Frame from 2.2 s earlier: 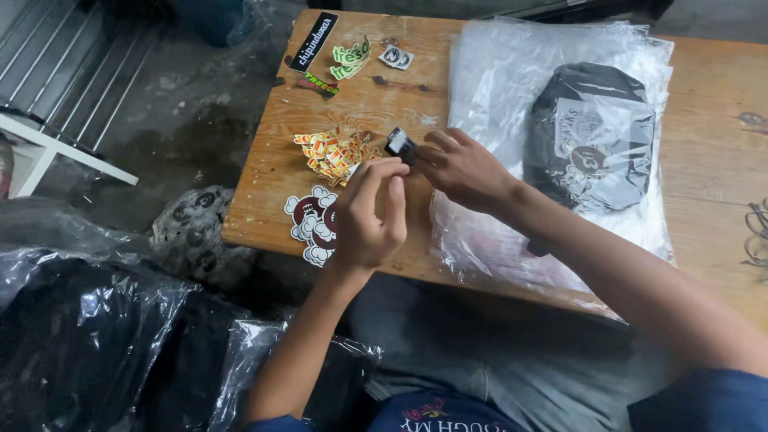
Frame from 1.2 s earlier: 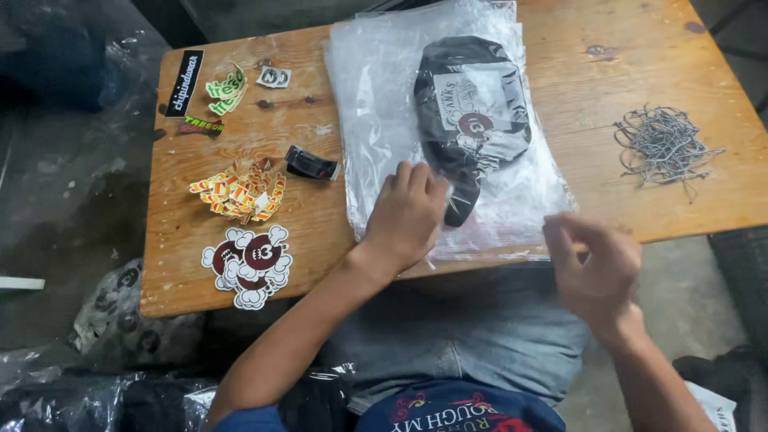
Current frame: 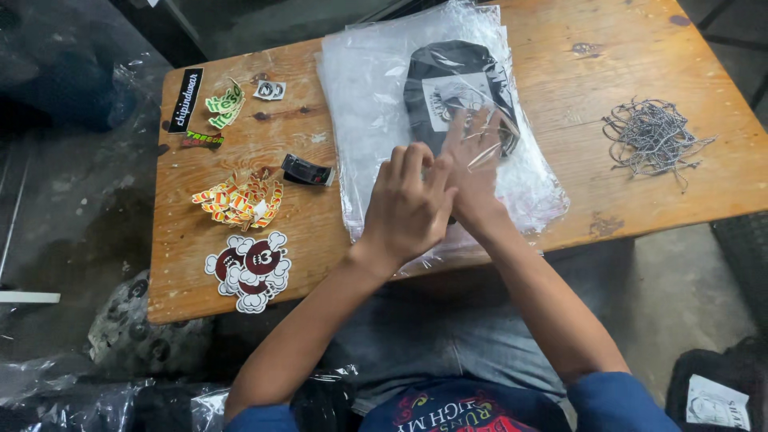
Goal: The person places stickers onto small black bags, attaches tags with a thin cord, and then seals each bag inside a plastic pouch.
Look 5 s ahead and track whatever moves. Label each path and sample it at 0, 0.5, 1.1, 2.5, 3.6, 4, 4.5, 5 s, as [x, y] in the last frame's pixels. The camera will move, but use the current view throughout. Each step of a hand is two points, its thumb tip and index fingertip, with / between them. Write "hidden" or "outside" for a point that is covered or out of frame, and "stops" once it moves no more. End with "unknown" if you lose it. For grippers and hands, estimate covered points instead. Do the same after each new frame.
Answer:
clear plastic pouch: [438, 132] [435, 135] [433, 138] [432, 140] [430, 100] stops
left hand: [441, 188]/[442, 169] [366, 237]/[380, 205] [361, 249]/[386, 231] [375, 220]/[390, 200] [362, 142]/[365, 175] [354, 130]/[365, 175] [412, 178]/[440, 146] [428, 149]/[444, 115]
right hand: [425, 155]/[461, 111] [507, 259]/[536, 225] [544, 212]/[535, 204] [548, 181]/[530, 172] [520, 126]/[513, 146] [513, 127]/[507, 155] [512, 128]/[508, 151] [468, 150]/[456, 128]

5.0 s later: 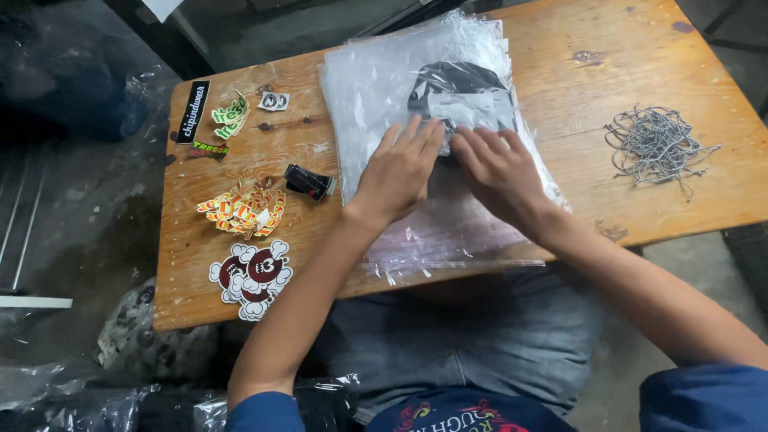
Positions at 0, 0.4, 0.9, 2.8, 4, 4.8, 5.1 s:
black bag with grey printed patch: [463, 120] [510, 98] [325, 329] hidden hidden hidden hidden
clear plastic pouch: [428, 108] [501, 92] [308, 299] hidden hidden hidden hidden
black bag with colorful anime patch: hidden hidden hidden hidden outside [505, 185] [496, 176]
left hand: [425, 157]/[442, 123] [386, 139]/[339, 84] [267, 387]/[238, 371] unknown
right hand: [465, 158]/[453, 136] [597, 98]/[604, 65] [395, 262]/[384, 253] [400, 366]/[390, 333] outside [587, 111]/[560, 85] [593, 159]/[594, 108]

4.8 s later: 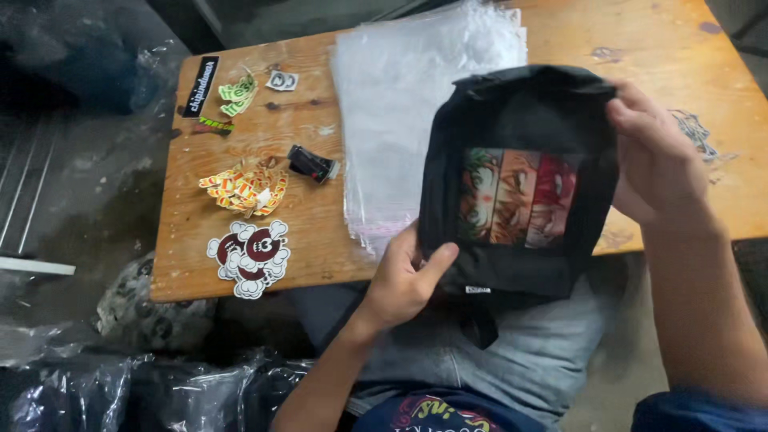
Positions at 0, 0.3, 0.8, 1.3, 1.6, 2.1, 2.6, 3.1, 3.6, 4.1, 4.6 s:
black bag with colorful anime patch: [518, 186] [509, 176] [576, 214] [559, 211] [448, 145] stops
thin grey cord: hidden hidden hidden hidden hidden hidden [703, 78] [541, 111] [328, 208] [335, 202] [430, 153]
skull and crossbones tag: hidden hidden hidden hidden hidden hidden hidden hidden [240, 254] [255, 254] [380, 150]
left hand: [456, 245]/[462, 223] [427, 208]/[440, 185] [491, 216]/[510, 204] [466, 188]/[474, 187] [428, 174]/[409, 178] [474, 179]/[459, 186] [507, 176]/[500, 185] [427, 204]/[425, 214] [289, 303]/[301, 311] [251, 299]/[262, 298] [390, 148]/[397, 146]
right hand: [612, 115]/[585, 86] [614, 166]/[619, 112] [734, 259]/[682, 198] [724, 194]/[663, 154] [684, 121]/[680, 121] [672, 128]/[648, 125] [734, 75]/[726, 67] [583, 131]/[591, 106] [286, 272]/[263, 243] [281, 252]/[276, 227] [426, 106]/[420, 111]

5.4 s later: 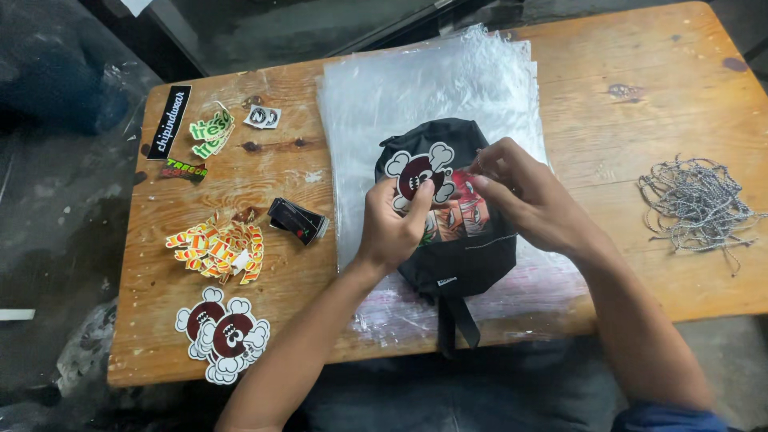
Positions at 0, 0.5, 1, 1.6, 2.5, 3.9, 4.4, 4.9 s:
thin grey cord: [474, 172] [468, 182] [459, 183] [462, 186] [522, 207] [476, 308] [496, 329] [483, 328]
skull and crossbones tag: [420, 178] [427, 186] [428, 190] [430, 198] [471, 233] [487, 263] [491, 304] [488, 311]
left hand: [437, 178]/[441, 204] [430, 182]/[434, 197] [434, 191]/[431, 193] [444, 195]/[440, 200] [444, 257]/[459, 226] [449, 315]/[456, 328] [446, 308]/[447, 318] [455, 314]/[452, 305]
right hand: [470, 178]/[467, 173] [467, 181]/[470, 203] [459, 186]/[461, 200] [460, 196]/[450, 188] [536, 177]/[532, 184] [492, 318]/[479, 297] [533, 327]/[525, 330] [522, 337]/[500, 319]

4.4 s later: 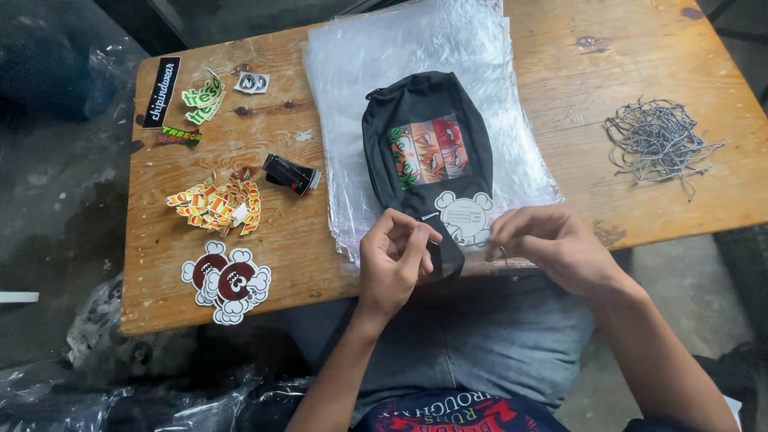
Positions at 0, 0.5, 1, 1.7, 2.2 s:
thin grey cord: [470, 244] [459, 242] [450, 224] [439, 218] [440, 228]
left hand: [425, 226]/[427, 236] [433, 232]/[431, 226] [437, 225]/[443, 221] [439, 222]/[444, 223] [439, 228]/[446, 229]
right hand: [503, 243]/[496, 243] [492, 247]/[472, 232] [465, 225]/[460, 224] [449, 218]/[440, 212] [445, 231]/[438, 231]

